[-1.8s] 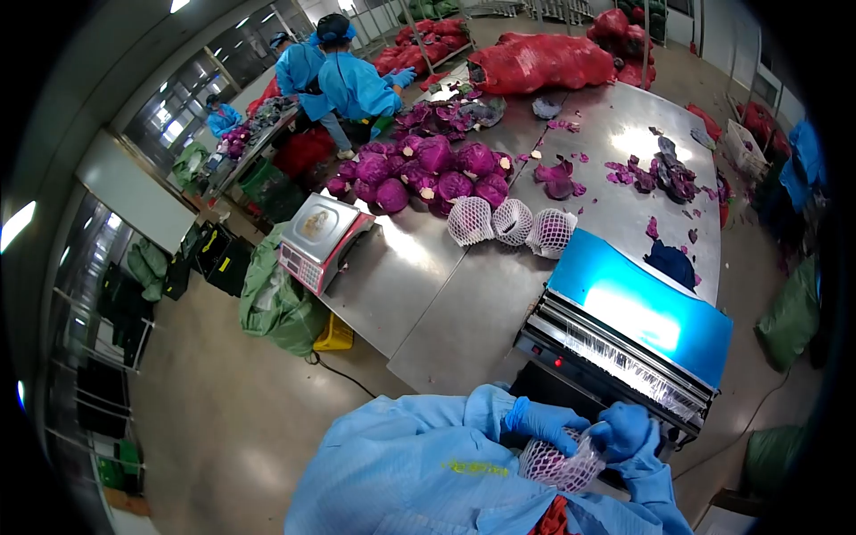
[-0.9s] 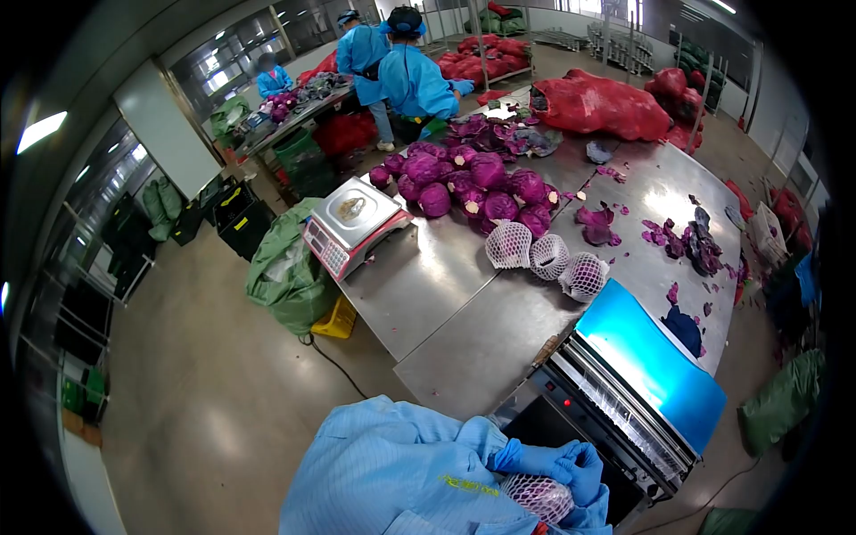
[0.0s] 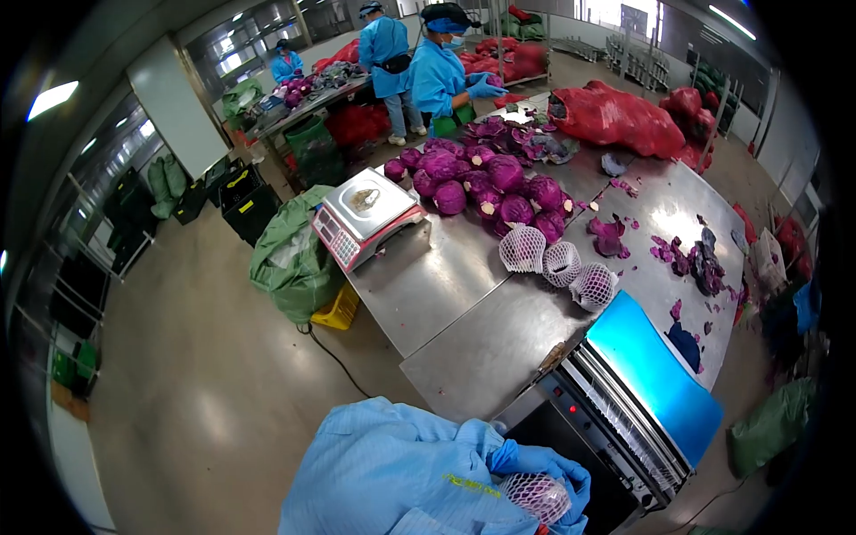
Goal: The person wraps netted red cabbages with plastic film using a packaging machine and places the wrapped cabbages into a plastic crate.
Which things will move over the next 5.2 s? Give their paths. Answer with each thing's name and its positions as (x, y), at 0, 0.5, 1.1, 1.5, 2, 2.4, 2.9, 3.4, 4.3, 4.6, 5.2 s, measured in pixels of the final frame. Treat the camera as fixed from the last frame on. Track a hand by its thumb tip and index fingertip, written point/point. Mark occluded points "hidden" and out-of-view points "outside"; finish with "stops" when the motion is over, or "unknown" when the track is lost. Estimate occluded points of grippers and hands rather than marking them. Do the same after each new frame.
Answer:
red cabbage in white foam net: (538, 498) (536, 494) (534, 484) (536, 482) (534, 475) (555, 503) outside outside outside outside hidden
left hand: (563, 487)/(585, 482) (559, 493)/(574, 498) (566, 485)/(579, 490) (571, 479)/(581, 485) (565, 455)/(576, 464) (572, 484)/(571, 497) outside outside outside outside (527, 393)/(535, 402)
right hand: (561, 476)/(570, 462) (548, 451)/(546, 440) (548, 438)/(535, 432) (556, 433)/(536, 431) (579, 451)/(548, 451) (551, 520)/(596, 495) outside outside outside outside (617, 502)/(619, 487)

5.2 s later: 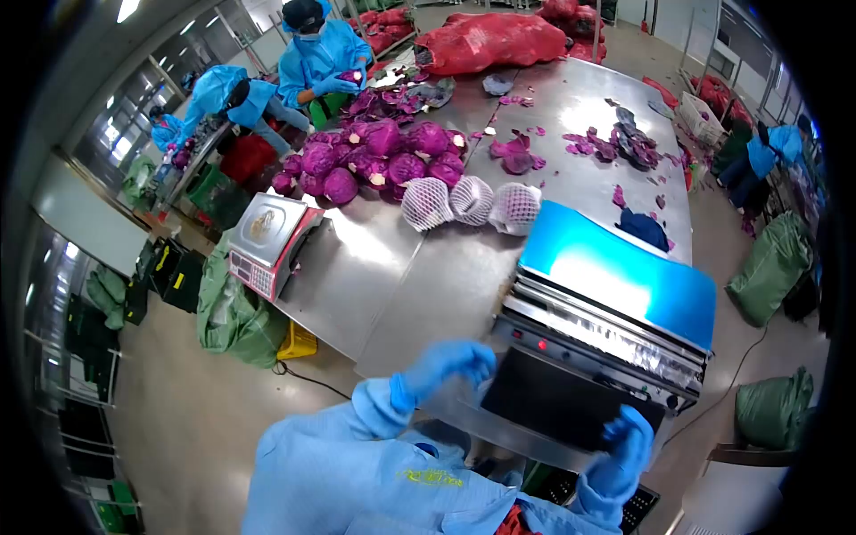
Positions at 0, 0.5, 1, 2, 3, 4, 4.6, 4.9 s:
red cabbage in white foam net: (427, 203) (425, 206) (421, 226) (633, 270) (638, 280) (635, 279) (635, 279) (639, 270)
clear plastic film: (609, 338) (609, 338) (609, 338) (609, 338) (609, 338) (607, 349) (645, 265) (630, 285)
left hand: (469, 354)/(486, 358) (407, 201)/(420, 204) (405, 222)/(408, 223) (631, 254)/(630, 249) (608, 265)/(601, 251) (566, 308)/(564, 319) (621, 268)/(629, 209) (638, 289)/(634, 246)
right hand: (631, 431)/(627, 413) (415, 181)/(436, 166) (404, 212)/(430, 193) (656, 257)/(672, 242) (674, 283)/(677, 267) (681, 362)/(674, 371) (711, 287)/(709, 262) (658, 300)/(679, 247)

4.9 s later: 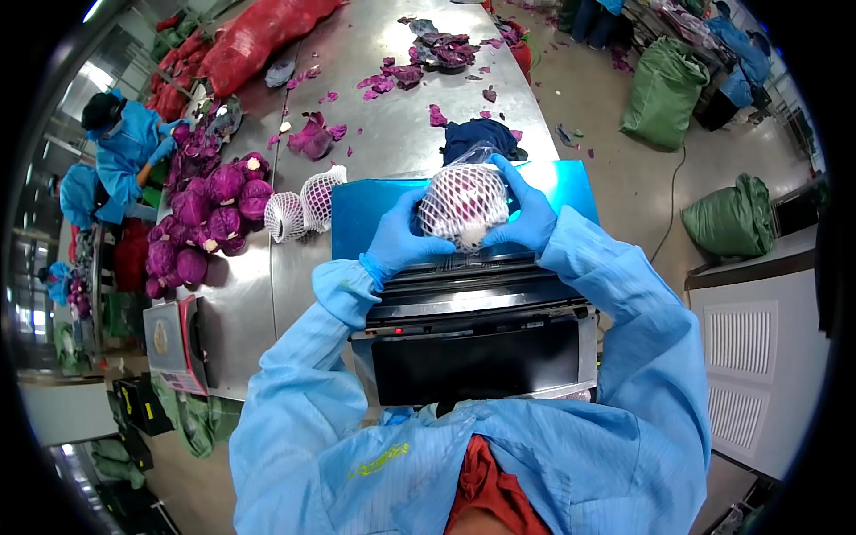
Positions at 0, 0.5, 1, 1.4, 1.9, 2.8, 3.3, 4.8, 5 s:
red cabbage in white foam net: (464, 205) (472, 382) (473, 373) (468, 377) (491, 368) (461, 415) (463, 447) (572, 442) (588, 432)
clear plastic film: (465, 221) (478, 341) (471, 364) (468, 386) (483, 373) (466, 421) (466, 449) hidden hidden
left hand: (451, 247)/(431, 195) (445, 365)/(445, 377) (406, 396)/(416, 375) (397, 403)/(401, 399) (410, 358)/(411, 364) (455, 391)/(481, 381) (452, 445)/(487, 411) (586, 420)/(583, 424) (592, 416)/(591, 408)
right hand: (486, 243)/(494, 163) (494, 369)/(490, 369) (536, 383)/(523, 353) (551, 397)/(541, 397) (559, 344)/(555, 356) (495, 389)/(501, 386) (460, 415)/(467, 401) (588, 449)/(591, 439) (600, 439)/(599, 434)

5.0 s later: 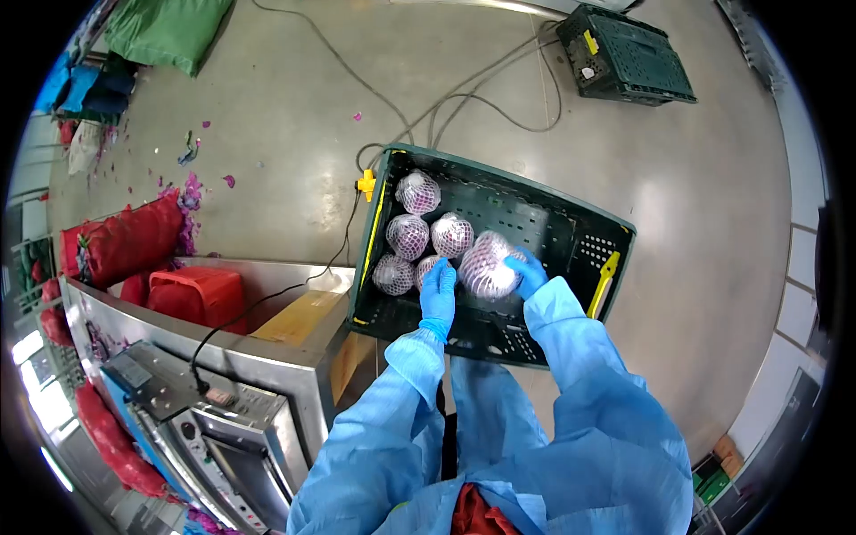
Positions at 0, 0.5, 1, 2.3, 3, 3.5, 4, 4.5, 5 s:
red cabbage in white foam net: (491, 266) (481, 208) (479, 209) (485, 210) (485, 210) (479, 206) (478, 205) (460, 199) (459, 205)
left hand: (451, 272)/(444, 261) (452, 269)/(459, 241) (456, 274)/(454, 243) (439, 270)/(413, 290) (447, 263)/(420, 243) (451, 246)/(447, 221) (443, 244)/(450, 227) (443, 251)/(449, 225) (464, 325)/(450, 295)
right hand: (506, 261)/(503, 249) (499, 195)/(483, 198) (502, 197)/(479, 203) (485, 232)/(466, 244) (493, 240)/(501, 233) (496, 200)/(495, 201) (502, 203)/(488, 204) (479, 200)/(478, 202) (472, 267)/(471, 270)

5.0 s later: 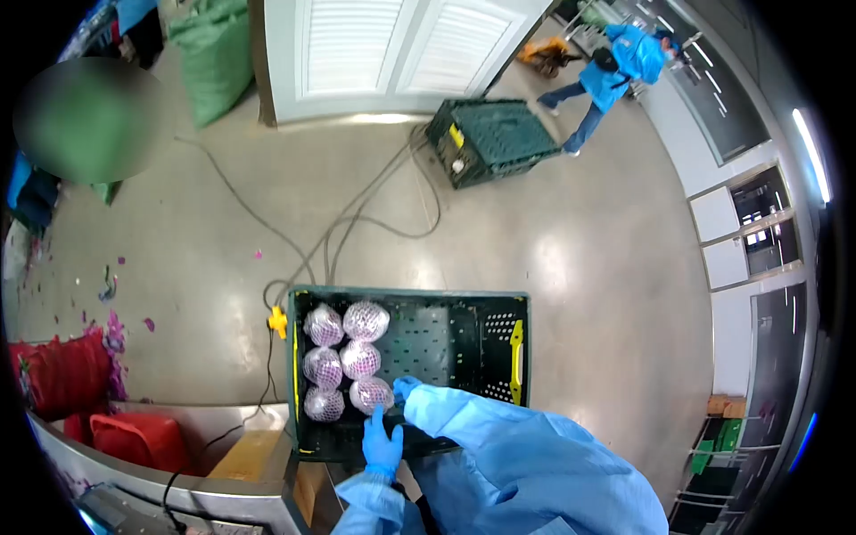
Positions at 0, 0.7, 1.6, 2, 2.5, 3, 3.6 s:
left hand: (400, 429)/(379, 407) outside outside outside (709, 433)/(710, 423) (805, 307)/(799, 314) (779, 216)/(779, 222)

